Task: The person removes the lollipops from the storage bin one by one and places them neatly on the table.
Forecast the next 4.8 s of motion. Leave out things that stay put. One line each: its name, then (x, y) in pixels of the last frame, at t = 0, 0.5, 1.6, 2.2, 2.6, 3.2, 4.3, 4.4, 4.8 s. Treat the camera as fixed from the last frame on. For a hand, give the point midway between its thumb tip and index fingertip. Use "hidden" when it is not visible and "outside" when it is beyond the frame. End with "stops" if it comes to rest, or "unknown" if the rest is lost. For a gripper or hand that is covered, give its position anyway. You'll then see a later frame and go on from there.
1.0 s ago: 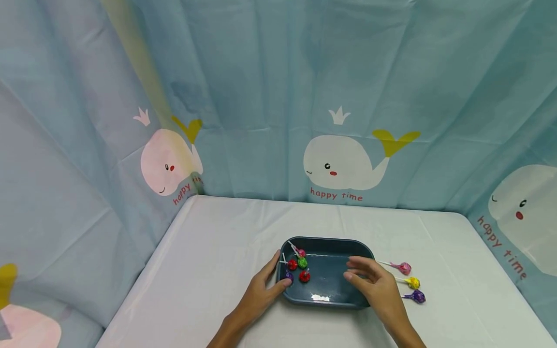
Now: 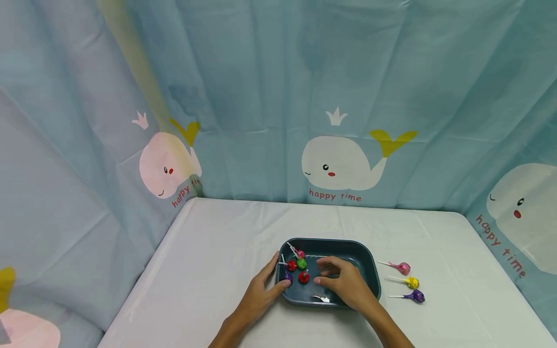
red lollipop: (304, 277) (304, 277) (304, 277) (306, 275) (311, 268) (326, 266) (366, 273) (369, 273) (382, 278)
right hand: (310, 274) (304, 276) (296, 281) (299, 281) (302, 272) (319, 267) (361, 272) (364, 272) (377, 277)

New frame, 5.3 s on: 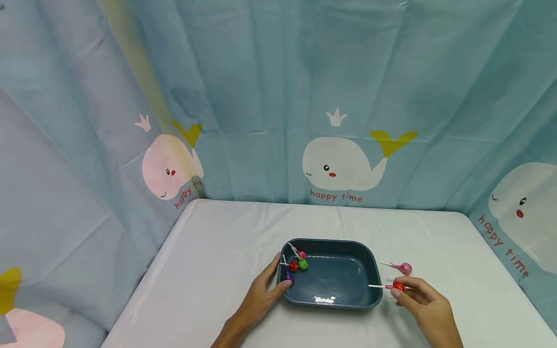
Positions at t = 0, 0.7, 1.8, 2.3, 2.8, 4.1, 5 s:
red lollipop: (396, 287) (409, 296) (426, 311) stops
right hand: (388, 284) (402, 295) (422, 315) (423, 315) (422, 302) (384, 276) (348, 267)

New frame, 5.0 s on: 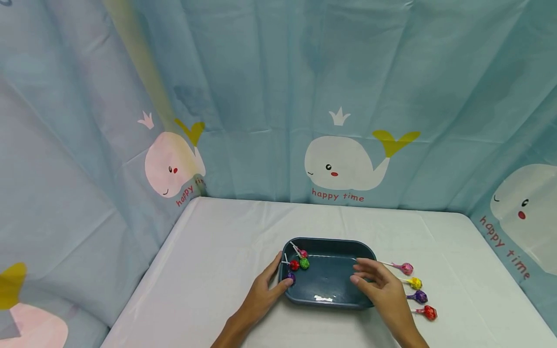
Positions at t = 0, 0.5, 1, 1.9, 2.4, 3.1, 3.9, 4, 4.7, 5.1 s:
green lollipop: (305, 263) (305, 263) (305, 263) (305, 263) (303, 263) (303, 262) (307, 266) (309, 266) (324, 266) (335, 267)
right hand: (350, 267) (334, 266) (320, 264) (304, 260) (300, 261) (296, 265) (299, 269) (300, 269) (317, 270) (327, 269)

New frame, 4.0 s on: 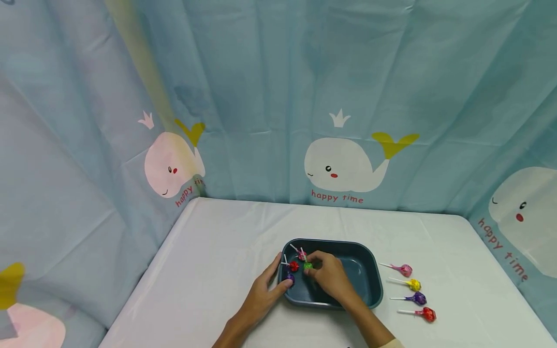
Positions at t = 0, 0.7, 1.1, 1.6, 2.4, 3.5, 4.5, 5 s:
green lollipop: (308, 267) (324, 267) (334, 268) (345, 267) (373, 267) (420, 270) (440, 278) (439, 277)
right hand: (300, 270) (317, 271) (327, 270) (339, 267) (367, 265) (418, 268) (440, 279) (441, 278)

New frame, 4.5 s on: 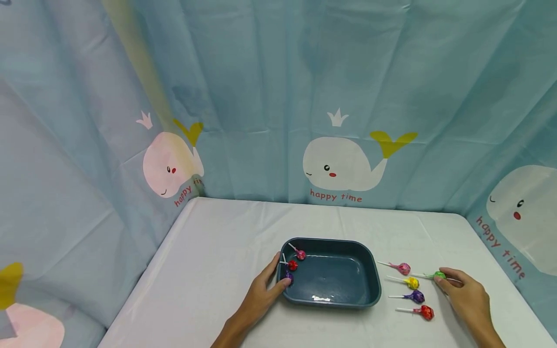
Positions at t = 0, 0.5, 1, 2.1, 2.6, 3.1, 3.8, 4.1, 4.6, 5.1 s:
right hand: (438, 277) (439, 277) (439, 273) (411, 258) (394, 253) (375, 250) (344, 250) (334, 250) (320, 249) (308, 252)

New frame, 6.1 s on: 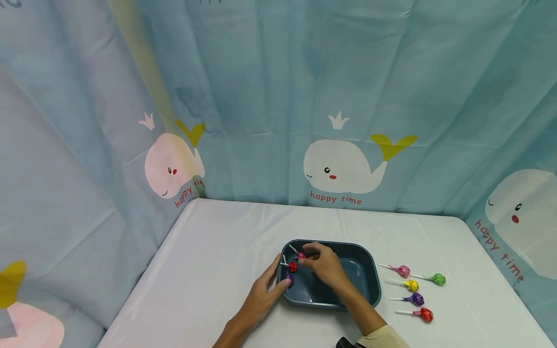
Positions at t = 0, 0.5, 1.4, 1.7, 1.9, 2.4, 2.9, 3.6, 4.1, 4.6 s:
pink lollipop: (300, 256) (298, 258) (299, 266) (300, 265) (303, 264) (309, 262) (319, 262) (335, 265) (352, 267) (372, 267)
right hand: (295, 257) (292, 263) (291, 269) (294, 270) (295, 269) (301, 265) (311, 264) (327, 266) (344, 267) (366, 266)

